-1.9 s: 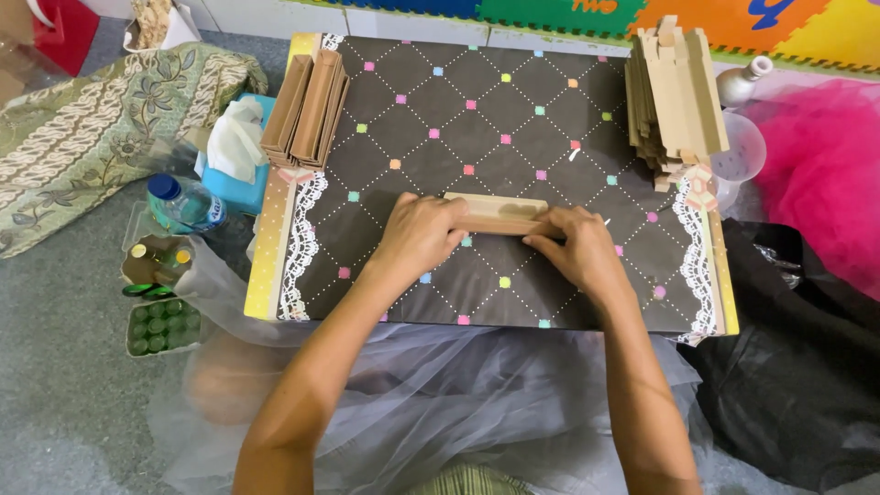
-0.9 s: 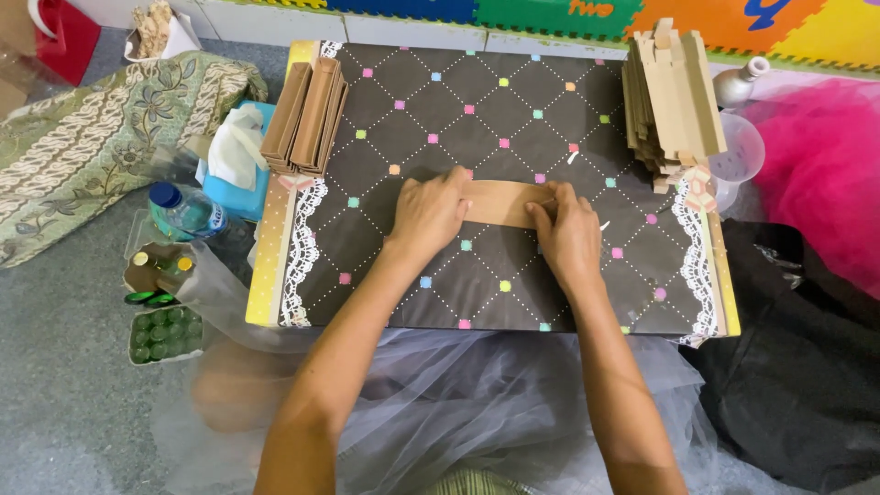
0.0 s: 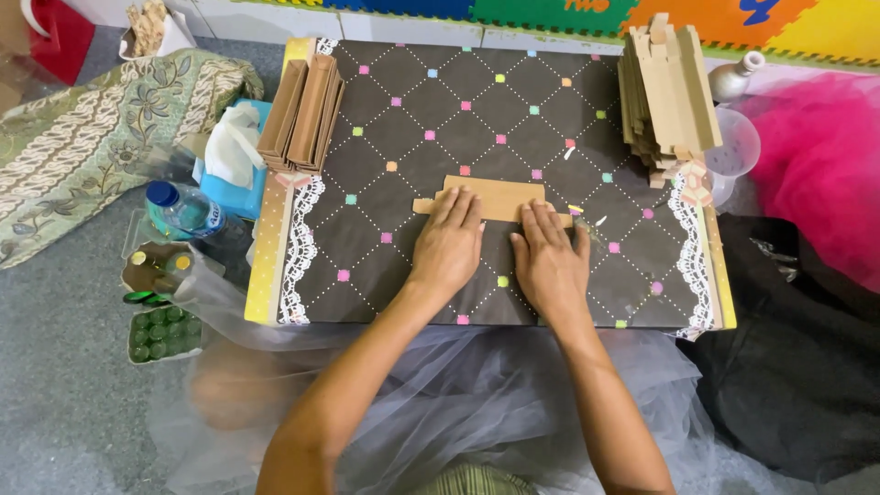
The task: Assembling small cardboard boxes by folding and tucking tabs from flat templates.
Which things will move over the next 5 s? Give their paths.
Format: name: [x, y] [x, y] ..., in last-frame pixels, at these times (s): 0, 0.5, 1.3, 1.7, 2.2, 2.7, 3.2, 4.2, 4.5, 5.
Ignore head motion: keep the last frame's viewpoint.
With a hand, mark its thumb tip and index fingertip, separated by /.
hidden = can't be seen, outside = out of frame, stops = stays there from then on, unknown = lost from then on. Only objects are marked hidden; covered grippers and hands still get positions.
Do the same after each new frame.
brown cardboard box template: [494, 199] [492, 199] [499, 200] [498, 201] [493, 219] [499, 204] [499, 197] stops
left hand: [481, 225]/[478, 198] [490, 238]/[485, 201] [471, 211]/[463, 209] [470, 211]/[460, 169] [452, 237]/[457, 230] [462, 218]/[462, 171] [457, 207]/[465, 156] [491, 225]/[486, 191] [490, 227]/[462, 185] [468, 227]/[470, 201]
right hand: [513, 235]/[525, 205] [496, 235]/[506, 201] [523, 218]/[530, 210] [514, 219]/[538, 176] [530, 240]/[538, 233] [526, 216]/[542, 182] [527, 215]/[544, 167] [508, 222]/[522, 196] [506, 220]/[522, 190] [531, 220]/[541, 193]

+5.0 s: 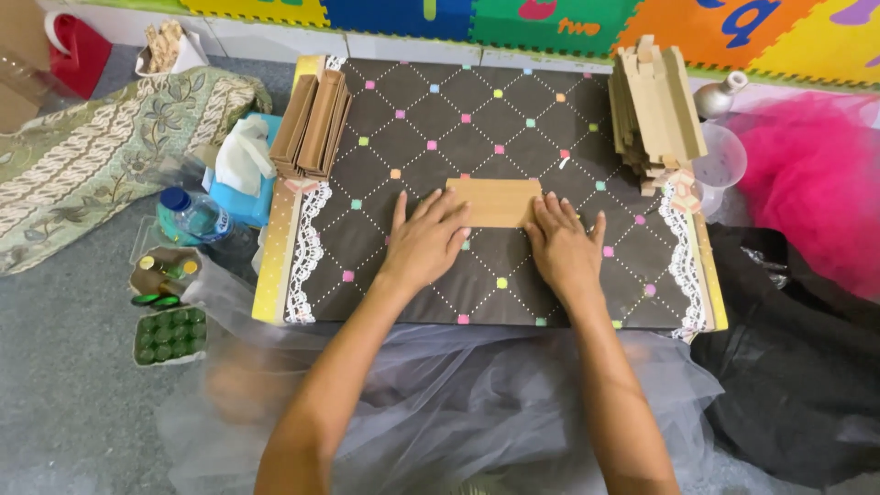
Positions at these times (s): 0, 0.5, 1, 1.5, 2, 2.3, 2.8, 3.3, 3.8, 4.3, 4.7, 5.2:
brown cardboard box template: [494, 202] [510, 195] [513, 173] [505, 193] [502, 217] [507, 207] [498, 199] [498, 198] [507, 200] stops
left hand: [467, 231]/[469, 207] [493, 232]/[487, 191] [506, 187]/[504, 200] [483, 229]/[483, 208] [482, 226]/[481, 230] [473, 221]/[474, 232] [495, 234]/[497, 230] [504, 256]/[501, 223] [505, 259]/[504, 225] [506, 258]/[508, 224] [504, 258]/[497, 224] [497, 251]/[486, 227]
right hand: [528, 225]/[537, 200] [533, 224]/[547, 187] [539, 194]/[546, 179] [511, 217]/[509, 212] [513, 234]/[515, 228] [514, 227]/[514, 228] [518, 219]/[528, 212] [521, 218]/[522, 219] [515, 258]/[521, 228] [512, 253]/[517, 224] [516, 255]/[528, 224] [524, 242]/[532, 227]

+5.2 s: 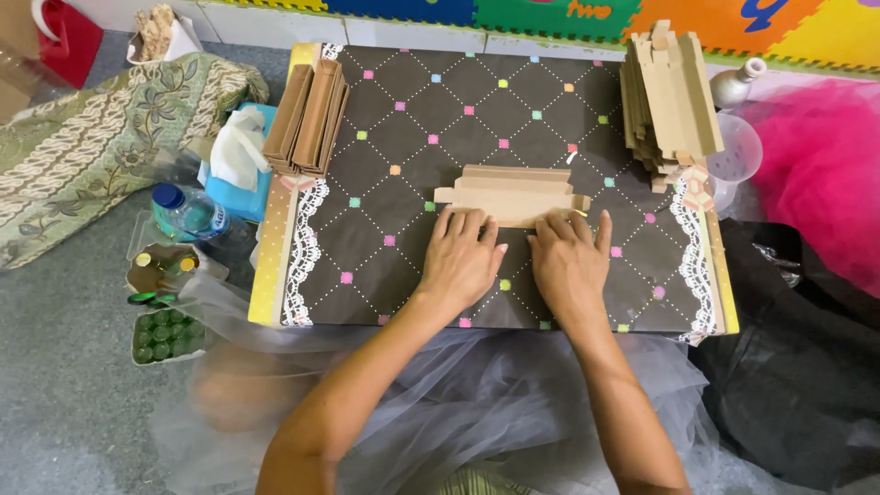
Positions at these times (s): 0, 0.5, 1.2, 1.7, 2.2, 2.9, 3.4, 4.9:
left hand: [503, 249]/[491, 223] [498, 260]/[491, 222] [484, 219]/[480, 216] [482, 211]/[481, 205] [490, 211]/[492, 205] [473, 209]/[478, 174] [489, 208]/[503, 188] [498, 226]/[482, 182]
right hand: [531, 240]/[539, 223] [516, 252]/[523, 218] [536, 221]/[534, 217] [530, 218]/[533, 211] [507, 212]/[511, 208] [522, 215]/[534, 185] [516, 205]/[513, 193] [503, 209]/[519, 183]

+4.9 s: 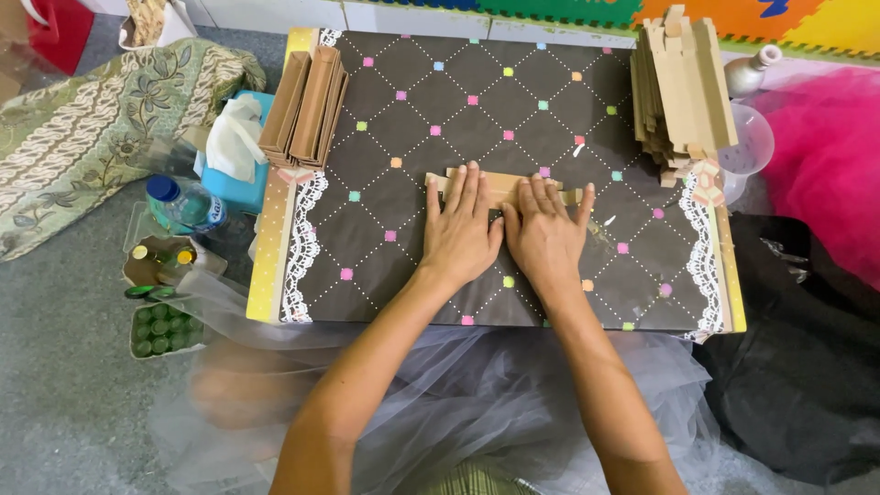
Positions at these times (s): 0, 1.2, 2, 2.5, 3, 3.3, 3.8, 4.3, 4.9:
brown cardboard box template: [503, 191] [500, 192] [501, 194] [497, 195] [495, 201] [499, 203] [508, 201] [501, 217] [499, 228]
left hand: [500, 222]/[484, 176] [492, 220]/[486, 179] [486, 204]/[486, 201] [485, 205]/[483, 198] [480, 204]/[483, 198] [483, 206]/[490, 195] [496, 226]/[491, 221] [507, 236]/[503, 197] [493, 206]/[504, 168]
right hand: [506, 204]/[522, 178] [511, 213]/[513, 192] [521, 189]/[516, 182] [516, 197]/[515, 191] [505, 213]/[504, 203] [515, 213]/[513, 206] [521, 205]/[517, 191] [508, 194]/[516, 171] [508, 197]/[514, 174]

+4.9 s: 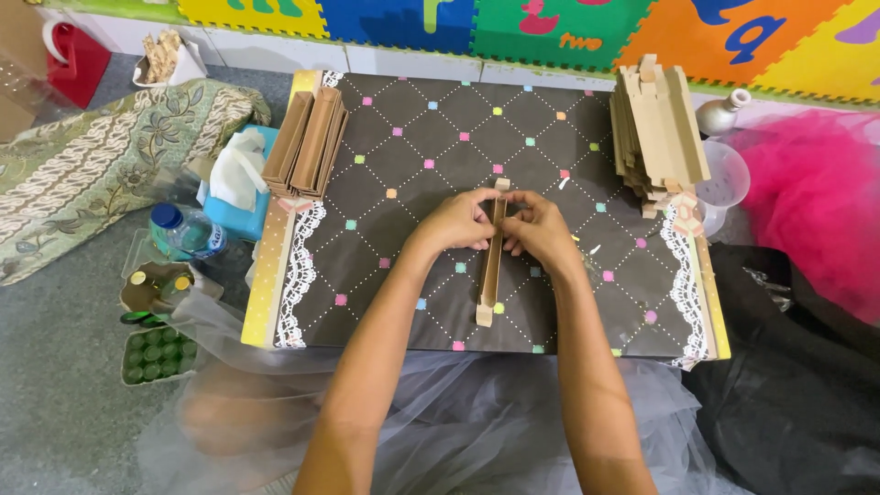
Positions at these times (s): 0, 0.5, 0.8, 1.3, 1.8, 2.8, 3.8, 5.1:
brown cardboard box template: [492, 253] [493, 256] [494, 259] [493, 263] [495, 264] [501, 265] [489, 211] [497, 241]
left hand: [486, 233]/[496, 197] [492, 238]/[487, 197] [490, 237]/[494, 203] [488, 240]/[499, 206] [486, 242]/[500, 203] [478, 232]/[494, 199] [473, 219]/[475, 217] [496, 223]/[501, 202]
right hand: [500, 224]/[506, 203] [507, 212]/[505, 198] [514, 210]/[507, 204] [505, 210]/[502, 209] [506, 212]/[505, 211] [488, 220]/[500, 191] [495, 222]/[500, 215] [508, 210]/[513, 194]

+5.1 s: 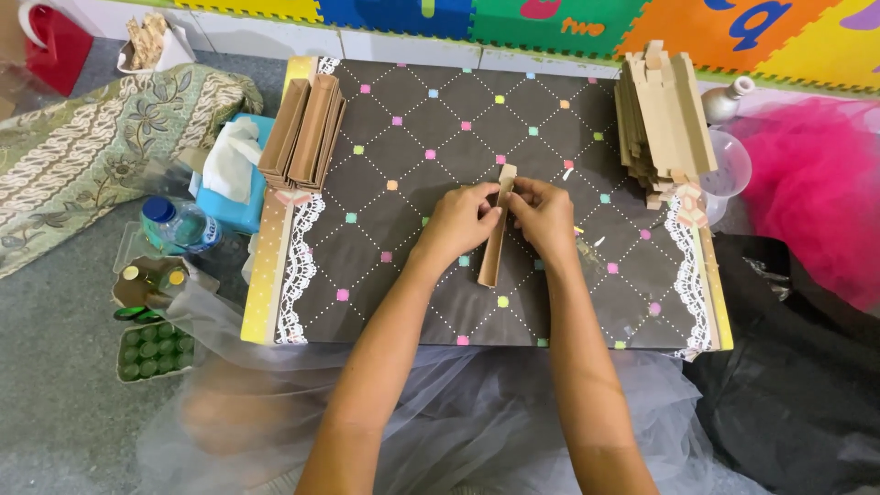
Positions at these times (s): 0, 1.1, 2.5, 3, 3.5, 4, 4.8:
brown cardboard box template: [496, 231] [498, 247] [500, 227] [484, 200] [487, 197] [490, 200] [473, 170]
left hand: [496, 213]/[501, 191] [495, 227]/[496, 195] [466, 204]/[474, 196] [463, 212]/[465, 201] [464, 204]/[465, 202] [473, 206]/[475, 200] [469, 200]/[478, 199]
right hand: [507, 199]/[512, 184] [517, 199]/[510, 195] [487, 221]/[498, 208] [498, 212]/[500, 206] [505, 209]/[509, 205] [499, 211]/[506, 210] [481, 227]/[484, 221]

